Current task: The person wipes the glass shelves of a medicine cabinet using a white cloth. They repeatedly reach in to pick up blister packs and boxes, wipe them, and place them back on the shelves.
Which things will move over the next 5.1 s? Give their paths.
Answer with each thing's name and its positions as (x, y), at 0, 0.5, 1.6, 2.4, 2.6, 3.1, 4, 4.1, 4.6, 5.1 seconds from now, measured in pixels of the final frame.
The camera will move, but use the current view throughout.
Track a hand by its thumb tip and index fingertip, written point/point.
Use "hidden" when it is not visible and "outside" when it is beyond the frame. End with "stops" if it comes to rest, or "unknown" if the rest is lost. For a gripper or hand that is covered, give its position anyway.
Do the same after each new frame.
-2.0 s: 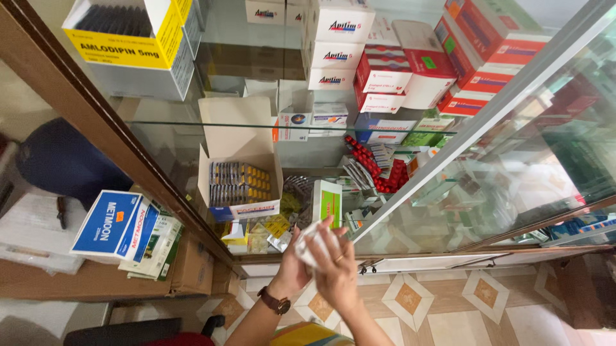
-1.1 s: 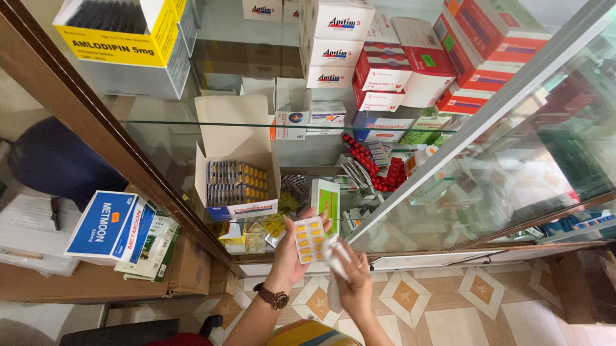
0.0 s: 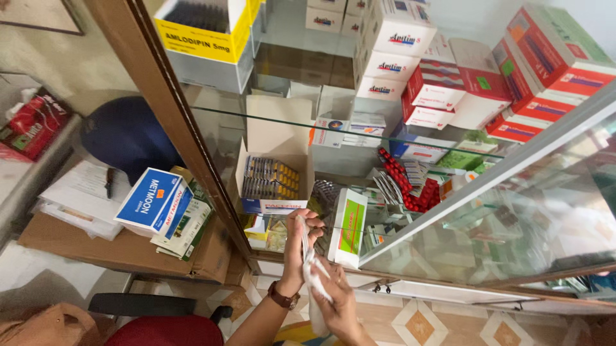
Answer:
white cloth: (317, 288) (321, 286) (332, 289) (341, 289) (353, 293) (372, 305) (357, 289) (356, 288) (367, 271) (327, 260)
yellow pill blister pack: (305, 235) (312, 236) (295, 169) hidden hidden hidden hidden hidden hidden hidden
yellow pill blister pack: hidden hidden hidden hidden hidden (378, 179) (358, 193) (351, 198) (349, 229) (330, 230)
yellow pill blister pack: hidden hidden hidden hidden hidden hidden (364, 193) (360, 201) (360, 212) (360, 212)
left hand: (296, 221)/(307, 211) (294, 220)/(307, 218) (296, 163)/(283, 159) (308, 168)/(306, 159) (367, 204)/(372, 193) (389, 199)/(397, 189) (343, 203)/(366, 191) (347, 206)/(370, 197) (344, 223)/(352, 211) (312, 216)/(343, 208)
right hand: (315, 289)/(312, 267) (318, 281)/(316, 256) (332, 279)/(331, 258) (341, 279)/(341, 258) (354, 283)/(355, 261) (375, 296)/(378, 275) (360, 276)/(361, 258) (359, 276)/(360, 257) (372, 264)/(380, 243) (324, 270)/(323, 251)

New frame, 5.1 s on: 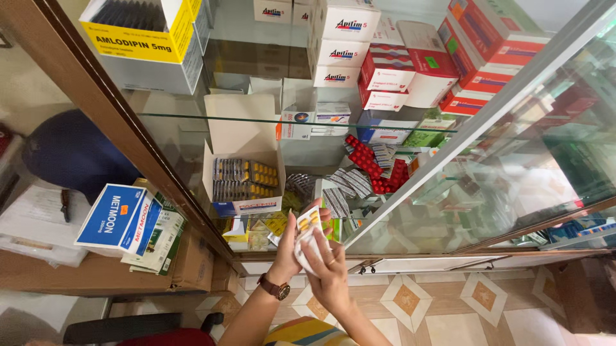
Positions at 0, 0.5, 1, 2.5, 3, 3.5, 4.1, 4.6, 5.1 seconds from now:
white cloth: (309, 254) (332, 228) (325, 254) (298, 283) (310, 283) (319, 279) (335, 275) (359, 279) (349, 251)
yellow pill blister pack: (309, 224) (316, 241) (310, 233) (287, 235) (262, 208) (262, 177) hidden hidden hidden
yellow pill blister pack: (337, 203) (337, 203) (337, 203) (337, 203) (337, 203) (337, 203) (337, 203) (339, 210) (335, 229)
left hand: (289, 212)/(319, 201) (297, 222)/(327, 218) (291, 218)/(319, 204) (275, 217)/(283, 207) (246, 204)/(247, 197) (261, 178)/(253, 167) (311, 195)/(309, 195) (332, 224)/(344, 211) (331, 231)/(334, 218)
right hand: (308, 264)/(303, 245) (333, 237)/(331, 216) (333, 268)/(317, 249) (296, 287)/(286, 265) (306, 273)/(303, 247) (317, 268)/(315, 245) (338, 262)/(339, 243) (369, 270)/(370, 254) (350, 248)/(357, 228)

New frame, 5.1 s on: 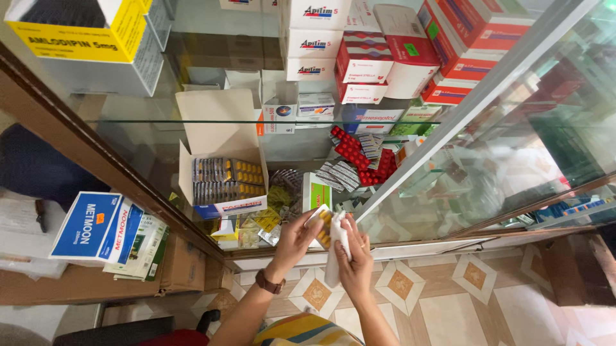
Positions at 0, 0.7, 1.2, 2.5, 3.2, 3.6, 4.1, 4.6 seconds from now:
white cloth: (337, 246) (299, 235) (297, 240) (299, 274) (301, 277) (300, 279) (305, 280) (311, 279)
yellow pill blister pack: (322, 225) (301, 227) (298, 223) (281, 232) (277, 229) (232, 181) (247, 170) hidden
left hand: (318, 227)/(321, 213) (281, 224)/(309, 205) (278, 218)/(301, 199) (267, 219)/(284, 206) (258, 224)/(265, 219) (220, 184)/(218, 181) (242, 164)/(239, 159) (256, 164)/(252, 155)
right hand: (338, 243)/(343, 223) (306, 247)/(298, 229) (305, 253)/(295, 237) (295, 275)/(293, 251) (296, 267)/(291, 244) (296, 269)/(292, 247) (301, 271)/(297, 248) (307, 269)/(304, 246)

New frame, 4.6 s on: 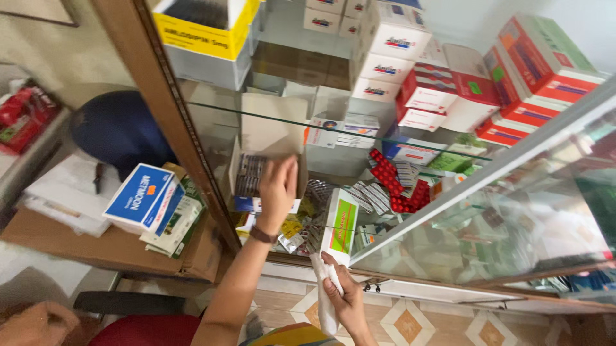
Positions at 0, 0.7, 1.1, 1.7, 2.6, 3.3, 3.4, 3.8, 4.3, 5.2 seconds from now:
white cloth: (326, 291) (357, 303) (354, 294) (349, 265) (342, 242) (330, 269) (338, 280) (347, 279) (324, 265) (316, 296)
yellow pill blister pack: hidden (368, 197) (350, 205) (339, 237) (328, 252) (321, 236) (321, 235) (322, 246) (319, 241) (312, 241)
yellow pill blister pack: hidden (373, 200) (353, 202) (344, 206) stops
left hand: (294, 169)/(293, 161) (373, 217)/(377, 196) (358, 209)/(361, 200) (325, 226)/(339, 227) (315, 232)/(341, 224) (305, 225)/(327, 209) (308, 224)/(326, 212) (319, 226)/(337, 221) (314, 231)/(333, 216) (298, 231)/(304, 225)
right hand: (324, 280)/(325, 257) (360, 291)/(363, 271) (360, 282)/(360, 266) (352, 261)/(361, 242) (340, 257)/(344, 237) (333, 285)/(327, 264) (340, 282)/(340, 260) (361, 263)/(359, 250) (323, 266)/(329, 244) (314, 287)/(314, 262)

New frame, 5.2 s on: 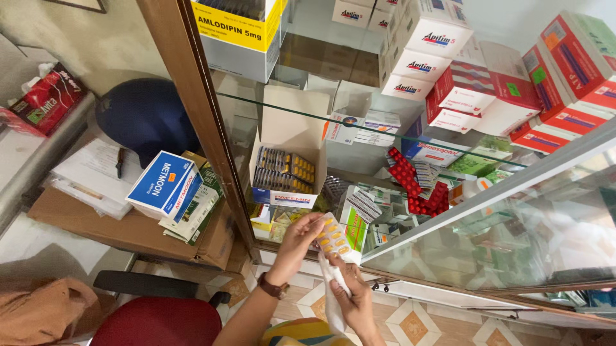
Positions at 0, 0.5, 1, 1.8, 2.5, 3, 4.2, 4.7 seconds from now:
white cloth: (333, 291) (334, 289) (338, 289) (358, 294) (373, 274) (346, 248) (359, 284) (337, 260)
yellow pill blister pack: (332, 236) (288, 171) (298, 169) hidden hidden hidden hidden hidden
yellow pill blister pack: (365, 205) (365, 205) (365, 205) (366, 204) (351, 230) (336, 241) (328, 239) (335, 236)
left hand: (319, 225)/(325, 219) (281, 174)/(271, 155) (301, 183)/(291, 169) (374, 228)/(372, 197) (331, 218)/(358, 217) (326, 228)/(356, 232) (317, 219)/(329, 214) (328, 234)/(343, 218)
right hand: (332, 282)/(334, 257) (333, 279)/(335, 255) (337, 280)/(339, 256) (359, 283)/(363, 261) (383, 269)/(389, 252) (339, 260)/(344, 241) (368, 269)/(366, 255) (337, 254)/(346, 233)

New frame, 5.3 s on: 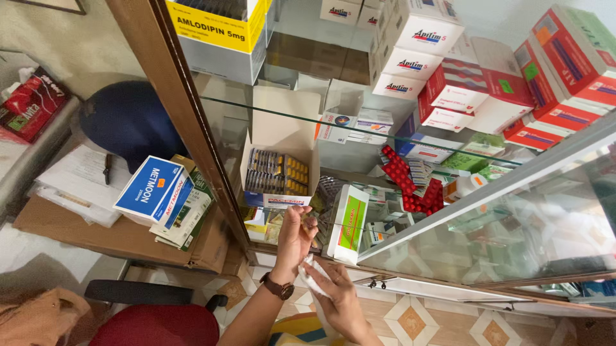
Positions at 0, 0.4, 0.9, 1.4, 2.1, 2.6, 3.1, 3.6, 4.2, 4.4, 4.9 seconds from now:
white cloth: (313, 279) (330, 295) (329, 290) (330, 293) (331, 292) (333, 292) (335, 291) (342, 274) (368, 182) (366, 186) (371, 206)
yellow pill blister pack: (307, 226) (319, 242) (260, 174) (258, 174) (269, 170) (265, 165) hidden hidden hidden hidden hidden
white and blue carton of blister packs: (278, 174) (278, 174) (278, 174) (278, 174) (278, 174) (278, 174) (278, 174) (282, 175) (301, 187) stops
left hand: (288, 212)/(303, 209) (309, 230)/(315, 224) (255, 183)/(249, 180) (257, 179)/(243, 163) (268, 172)/(250, 150) (274, 181)/(272, 182) (290, 178)/(281, 164) (310, 201)/(315, 198) (329, 222)/(329, 208) (284, 210)/(269, 188) (282, 199)/(286, 168)
right hand: (313, 290)/(306, 266) (328, 282)/(324, 261) (327, 279)/(325, 257) (329, 280)/(327, 259) (329, 281)/(328, 259) (330, 281)/(330, 260) (333, 279)/(333, 257) (342, 259)/(343, 245) (365, 191)/(364, 175) (360, 195)/(365, 178) (320, 202)/(334, 173)

